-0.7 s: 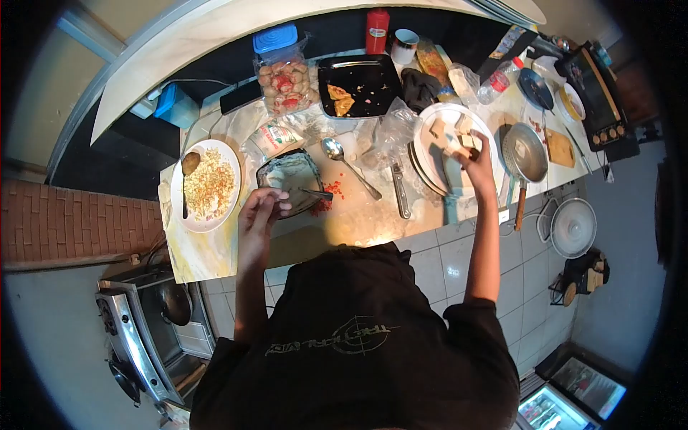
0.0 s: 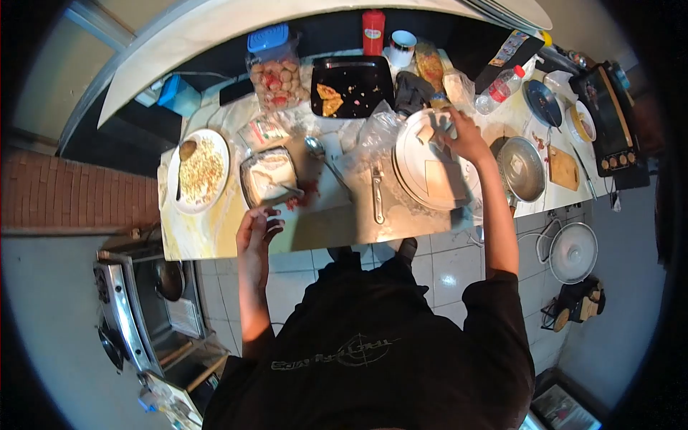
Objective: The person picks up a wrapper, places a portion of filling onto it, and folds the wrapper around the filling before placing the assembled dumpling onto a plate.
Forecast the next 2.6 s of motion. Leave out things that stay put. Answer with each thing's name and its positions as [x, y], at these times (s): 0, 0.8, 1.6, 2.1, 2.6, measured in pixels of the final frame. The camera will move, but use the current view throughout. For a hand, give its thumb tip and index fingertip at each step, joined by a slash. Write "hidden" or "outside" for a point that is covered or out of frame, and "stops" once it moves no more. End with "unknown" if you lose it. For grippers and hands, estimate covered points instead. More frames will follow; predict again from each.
clear plastic bag: [375, 131] [375, 131] [358, 147] [367, 154] [448, 126]
folded dumpling: [439, 133] [469, 160] hidden hidden hidden
left hand: [263, 217]/[273, 211] [420, 248]/[398, 229] [345, 216]/[348, 211] [343, 169]/[365, 169] [401, 135]/[398, 115]
right hand: [446, 135]/[449, 108] [416, 229]/[402, 216] [369, 147]/[375, 141] [389, 132]/[385, 147] [498, 130]/[474, 124]

